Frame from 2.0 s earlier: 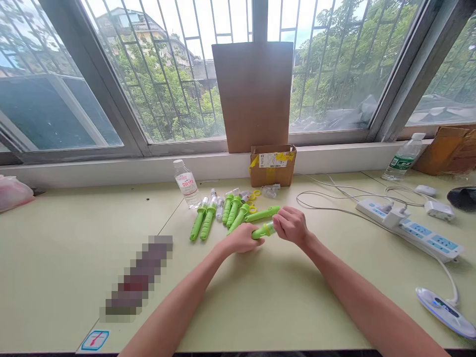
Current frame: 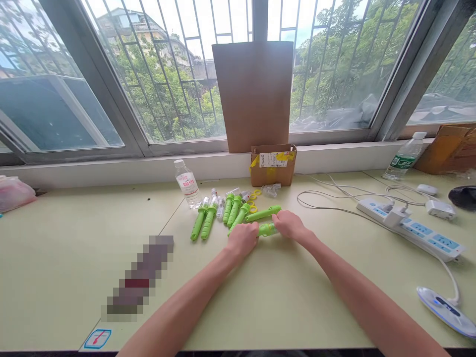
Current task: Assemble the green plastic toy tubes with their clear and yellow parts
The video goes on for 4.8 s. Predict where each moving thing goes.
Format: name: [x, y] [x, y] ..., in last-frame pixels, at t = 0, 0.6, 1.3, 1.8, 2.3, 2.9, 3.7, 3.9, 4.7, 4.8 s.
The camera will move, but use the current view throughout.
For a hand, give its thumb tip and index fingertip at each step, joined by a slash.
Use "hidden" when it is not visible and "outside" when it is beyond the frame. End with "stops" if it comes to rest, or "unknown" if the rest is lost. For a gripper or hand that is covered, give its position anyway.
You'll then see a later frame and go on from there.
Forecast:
green toy tube with clear cap: [262, 230] [262, 233] [258, 237] [260, 228] [254, 221] [257, 231] [259, 230] [260, 229] [221, 203] [206, 207]
left hand: [253, 235]/[254, 236] [261, 242]/[257, 246] [262, 251]/[253, 251] [255, 233]/[255, 236] [242, 221]/[245, 222] [257, 238]/[252, 245] [255, 235]/[254, 239] [252, 231]/[253, 233] [226, 204]/[221, 203] [211, 206]/[207, 204]
right hand: [274, 214]/[282, 229] [274, 213]/[278, 224] [274, 219]/[279, 227] [274, 211]/[278, 224] [265, 221]/[269, 220] [271, 217]/[267, 221] [280, 228]/[275, 226] [280, 228]/[275, 227] [281, 211]/[274, 198] [279, 212]/[273, 200]

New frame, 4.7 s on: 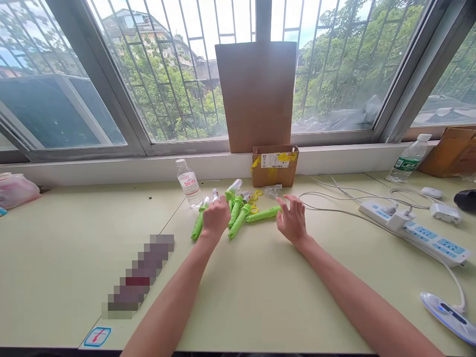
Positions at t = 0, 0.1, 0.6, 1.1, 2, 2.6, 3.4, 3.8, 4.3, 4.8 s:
green toy tube with clear cap: [222, 203] [207, 206] [195, 211] [195, 212] [186, 221] stops
green ribbed toy tube: [263, 214] [263, 214] [263, 214] [263, 214] [263, 214] [263, 216] [267, 228] [266, 228] [266, 233] [265, 227]
left hand: [227, 204]/[222, 203] [212, 205]/[208, 204] [201, 210]/[196, 207] [207, 205]/[195, 208] [208, 204]/[196, 208] [238, 207]/[231, 201] [267, 235]/[265, 232] [264, 234]/[262, 230] [263, 239]/[265, 228] [268, 232]/[263, 222]
right hand: [282, 212]/[276, 199] [280, 213]/[274, 201] [278, 214]/[272, 204] [277, 216]/[271, 206] [276, 217]/[271, 207] [274, 219]/[268, 207] [277, 209]/[269, 211] [277, 208]/[269, 213] [282, 203]/[273, 210] [281, 203]/[273, 210]

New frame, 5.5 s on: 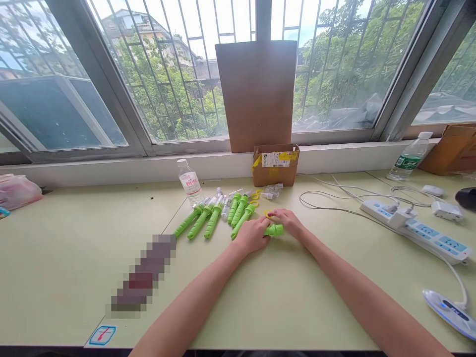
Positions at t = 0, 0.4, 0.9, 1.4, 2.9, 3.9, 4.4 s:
yellow plastic ring: [268, 214] [280, 212] [278, 215] [276, 217] stops
left hand: [267, 236]/[267, 229] [264, 229]/[263, 224] [264, 227]/[259, 224] [267, 228]/[258, 225] [269, 230]/[262, 226] stops
right hand: [274, 209]/[268, 216] [282, 210]/[276, 207] [280, 218]/[274, 207] [278, 219]/[273, 211] [277, 220]/[273, 211] [275, 217]/[273, 216] [275, 214]/[272, 215]

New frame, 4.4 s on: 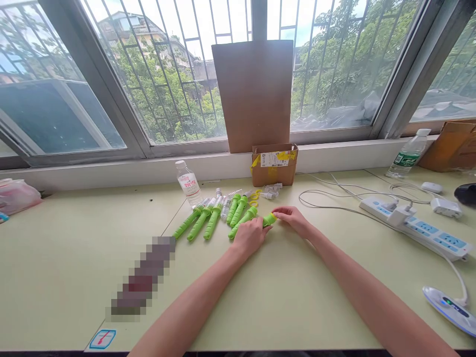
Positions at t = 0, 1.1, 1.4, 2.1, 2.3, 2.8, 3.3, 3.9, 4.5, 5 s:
green ribbed toy tube: [260, 226] [253, 236] [253, 236] [253, 237] [253, 236] [252, 233] [252, 233] [262, 218] stops
yellow plastic ring: [273, 216] [266, 217] [266, 217] [266, 215] [266, 215] [266, 213] [266, 213] [276, 208] stops
left hand: [270, 227]/[261, 227] [269, 225]/[265, 216] [269, 226]/[266, 216] [267, 219]/[266, 213] [265, 217]/[267, 214] [262, 214]/[269, 218] [262, 214]/[267, 219] [268, 223]/[261, 219] [266, 220]/[259, 218] [264, 218]/[262, 222]
right hand: [274, 214]/[271, 215] [265, 220]/[268, 220] [265, 221]/[270, 221] [265, 221]/[272, 218] [264, 225]/[271, 217] [263, 224]/[271, 218] [262, 223]/[268, 218] [271, 215]/[280, 211] stops

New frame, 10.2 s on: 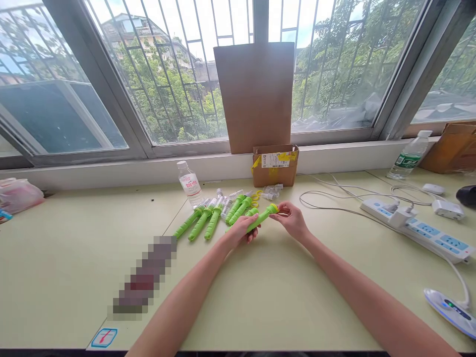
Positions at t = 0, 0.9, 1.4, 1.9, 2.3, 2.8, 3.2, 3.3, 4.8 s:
left hand: [259, 213]/[260, 228] [265, 222]/[256, 224] [265, 218]/[258, 225] [263, 217]/[257, 226] [261, 215]/[262, 227] [261, 214]/[263, 229] [266, 220]/[257, 223] [264, 219]/[256, 223] [267, 224]/[261, 226]

